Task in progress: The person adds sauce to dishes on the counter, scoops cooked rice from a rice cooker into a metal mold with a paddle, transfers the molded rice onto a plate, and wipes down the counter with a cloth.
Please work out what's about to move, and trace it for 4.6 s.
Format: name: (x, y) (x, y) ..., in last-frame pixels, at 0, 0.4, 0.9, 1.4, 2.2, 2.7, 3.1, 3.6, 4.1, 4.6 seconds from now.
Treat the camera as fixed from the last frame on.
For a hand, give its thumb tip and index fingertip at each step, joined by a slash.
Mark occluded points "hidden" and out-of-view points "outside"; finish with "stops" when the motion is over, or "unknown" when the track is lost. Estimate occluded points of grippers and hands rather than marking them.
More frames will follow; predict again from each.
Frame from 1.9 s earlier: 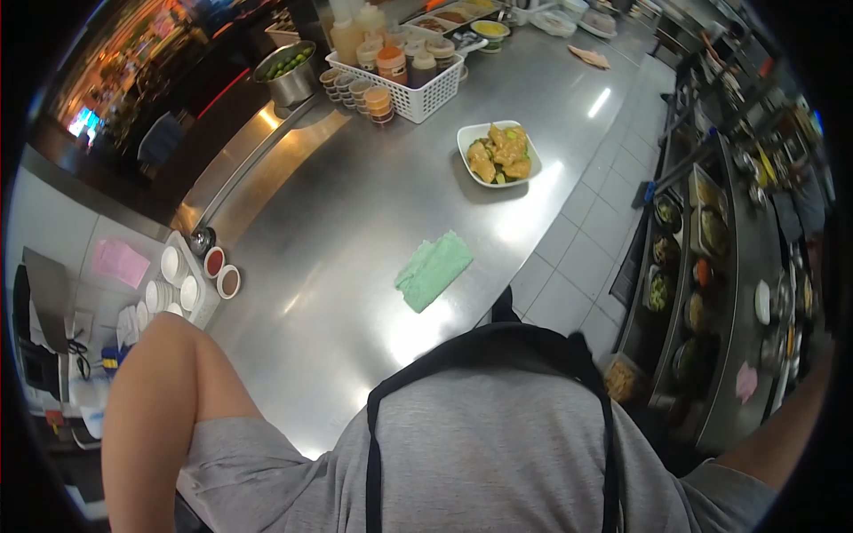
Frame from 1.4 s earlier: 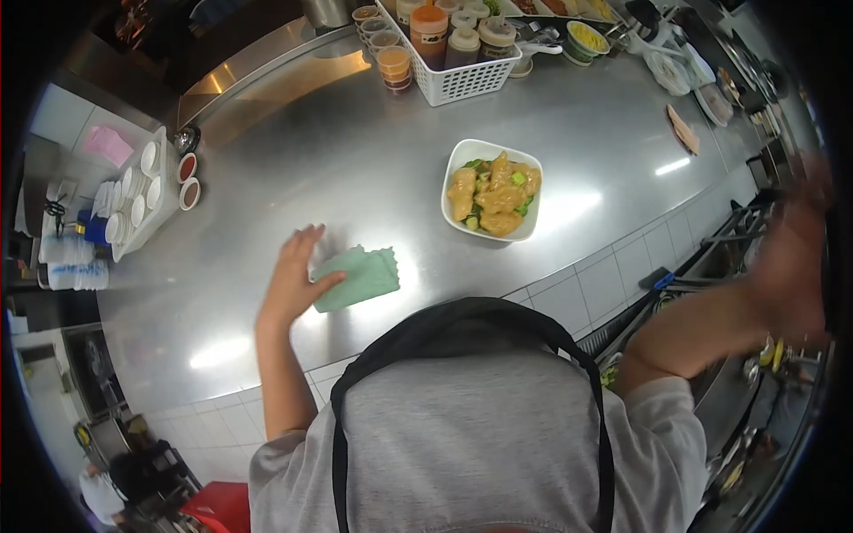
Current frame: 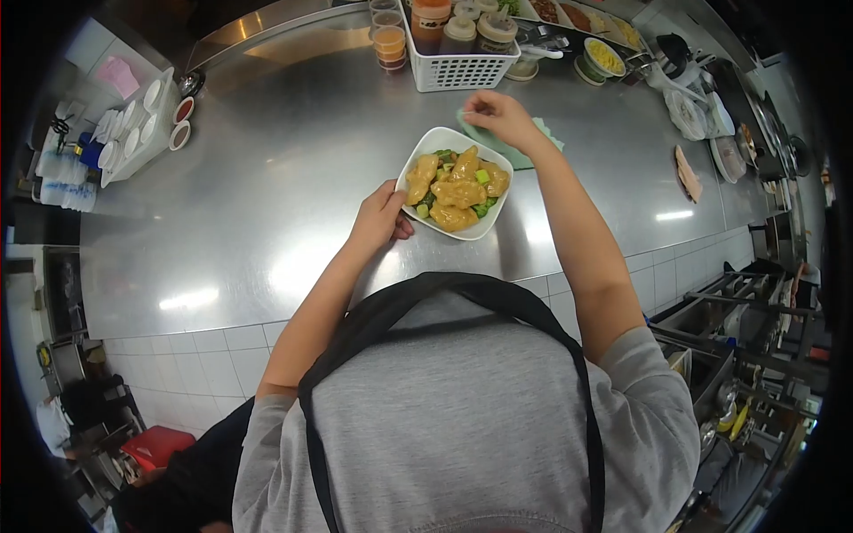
white square bowl of food: (454, 184) (454, 184) (455, 183) (456, 183) (447, 167) (443, 158) stops
green cloth: (513, 144) (515, 138) (495, 137) (521, 165) (530, 175) (453, 257) (435, 259) (544, 215) (499, 192) (492, 216)
left hand: (403, 190)/(409, 190) (400, 185)/(411, 180) (401, 187)/(412, 181) (402, 188)/(413, 183) (398, 188)/(402, 183) (442, 226)/(447, 226) (435, 249)/(444, 229) (389, 137)/(387, 123) (399, 128)/(397, 134) (431, 200)/(429, 196)
right hand: (466, 117)/(470, 113) (443, 128)/(440, 123) (469, 143)/(472, 134) (509, 144)/(513, 141) (540, 192)/(545, 185) (465, 254)/(469, 242) (440, 247)/(448, 236) (566, 202)/(575, 199) (504, 169)/(499, 164) (501, 191)/(496, 174)

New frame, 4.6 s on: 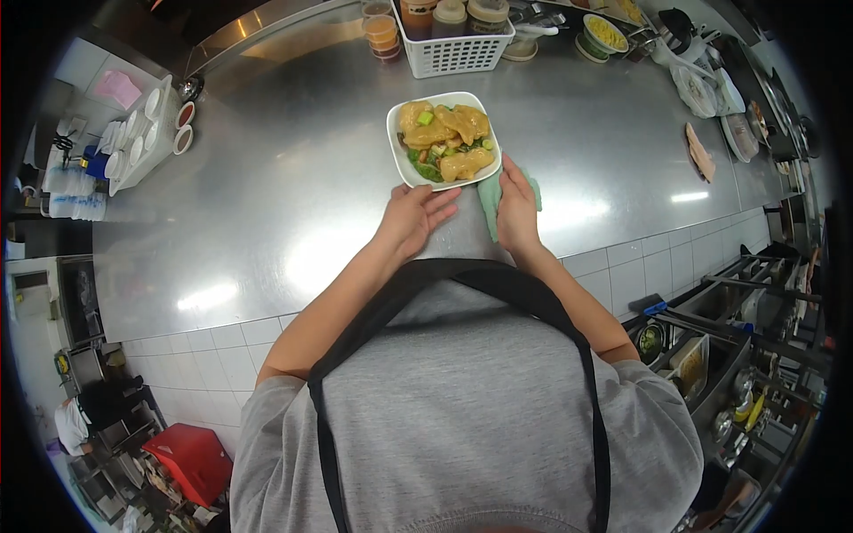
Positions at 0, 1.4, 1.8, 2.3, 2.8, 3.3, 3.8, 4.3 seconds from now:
white square bowl of food: (444, 141) hidden hidden hidden hidden hidden (431, 119) (431, 119)
green cloth: (498, 200) (299, 207) stops
white order ticket: hidden hidden hidden hidden hidden hidden (56, 115) (57, 166)
left hand: (429, 186)/(428, 181) (147, 305)/(140, 291) (97, 304)/(88, 298) unknown

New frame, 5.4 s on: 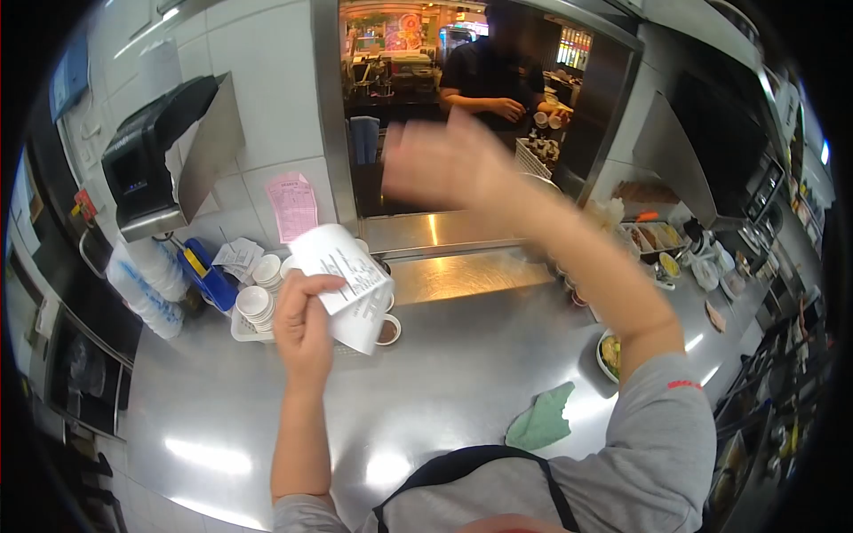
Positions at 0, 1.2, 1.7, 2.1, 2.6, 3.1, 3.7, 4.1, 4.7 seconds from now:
white order ticket: (363, 324) (696, 442) outside hidden hidden hidden hidden hidden hidden
white order ticket: (336, 265) (705, 460) outside hidden hidden hidden hidden hidden hidden
left hand: (317, 298)/(340, 289) (701, 426)/(698, 429) outside unknown
right hand: (435, 220)/(391, 180) (694, 471)/(700, 467) outside unknown

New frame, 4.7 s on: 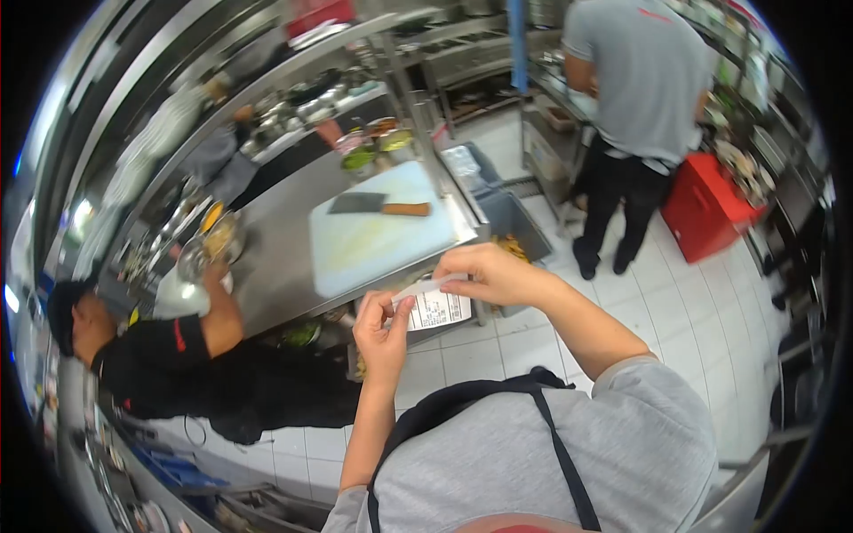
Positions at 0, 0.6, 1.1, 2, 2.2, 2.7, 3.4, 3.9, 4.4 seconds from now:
white order ticket: (435, 304) (676, 189) (741, 153) (720, 56) (702, 34) hidden hidden hidden hidden
left hand: (411, 301)/(403, 298) (659, 179)/(655, 175) (672, 131)/(671, 129) (722, 103)/(715, 88) (720, 107)/(717, 96) (709, 94)/(704, 88) (698, 95)/(694, 92) (702, 101)/(699, 98) (697, 115)/(694, 114)
right hand: (449, 291)/(441, 279) (690, 192)/(689, 192) (743, 163)/(743, 164) (726, 65)/(725, 57) (708, 39)/(706, 33) outside (682, 19)/(679, 10) (687, 140)/(686, 148) (679, 138)/(679, 147)

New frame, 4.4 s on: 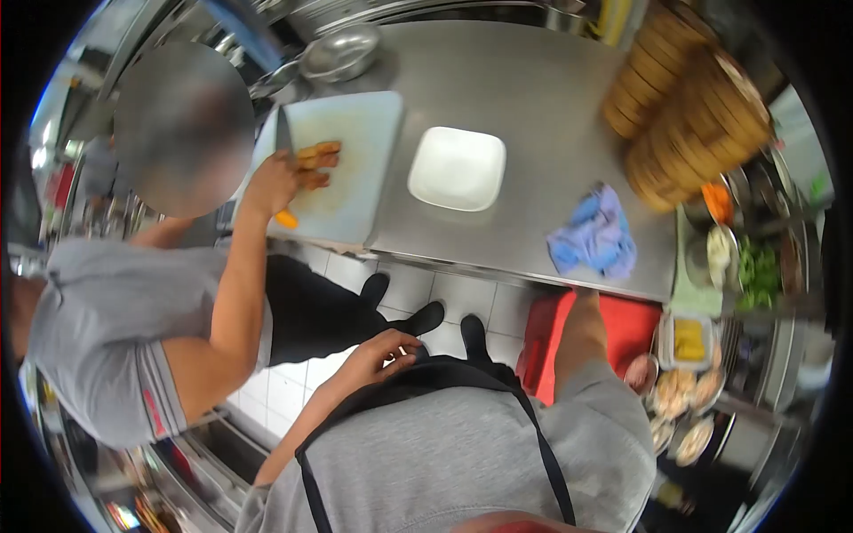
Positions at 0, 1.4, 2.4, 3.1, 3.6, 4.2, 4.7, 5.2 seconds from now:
round white plate: hidden (440, 312) (337, 481) (269, 505) (194, 491) (160, 482) (137, 460) (132, 455)
round white plate: hidden hidden hidden hidden (176, 425) (148, 456) (132, 437) (127, 432)
left hand: (412, 359)/(417, 343) (413, 333)/(408, 317) (332, 491)/(325, 484) (281, 519)/(276, 515) (208, 505)/(211, 504) (167, 488)/(172, 485) (144, 463)/(150, 461) (137, 456)/(142, 453)
right hand: (584, 253)/(584, 263) (561, 284)/(561, 272) (473, 288)/(473, 271) (333, 401)/(332, 394) (171, 408)/(169, 401) (142, 436)/(144, 433) (129, 416)/(131, 415) (124, 413)/(127, 413)

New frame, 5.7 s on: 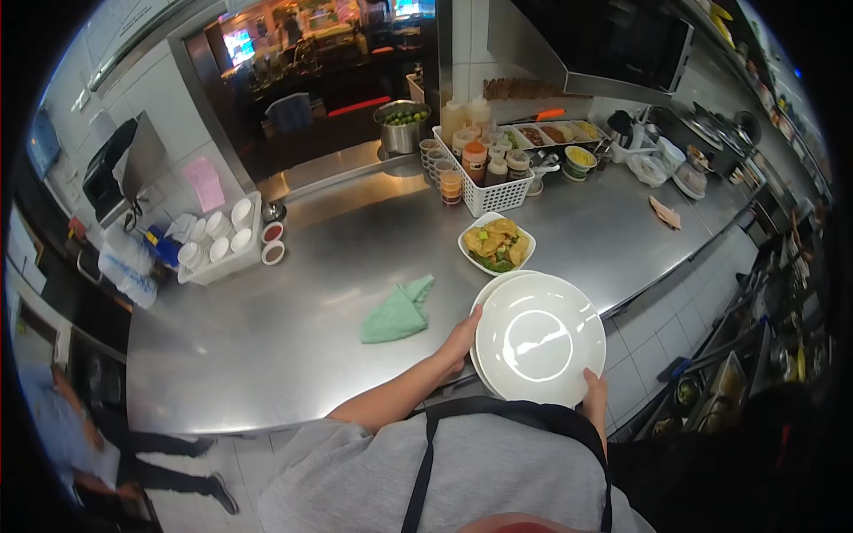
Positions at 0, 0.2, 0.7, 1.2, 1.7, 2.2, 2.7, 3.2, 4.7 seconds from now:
round white plate: (480, 313) (522, 344) (567, 302) (612, 240) (618, 216) stops
round white plate: (540, 338) (569, 312) (599, 266) (625, 211) (630, 195) stops
dark sauce squeeze bottle: (496, 171) (496, 171) (496, 171) (496, 171) (496, 171) (482, 166) (507, 171) (520, 213) (498, 161)
left hand: (478, 308)/(491, 319) (514, 290)/(523, 300) (555, 277)/(561, 280) (478, 302)/(482, 302) (476, 314)/(477, 310) (476, 315)/(476, 313) (478, 315)/(477, 313) (480, 310)/(479, 307) (496, 276)/(490, 275)
right hand: (585, 371)/(586, 359) (609, 334)/(609, 323) (631, 285)/(637, 275) (648, 239)/(657, 235) (497, 178)/(499, 156) (481, 177)/(488, 154) (514, 182)/(505, 159) (544, 217)/(524, 203) (508, 177)/(523, 155)

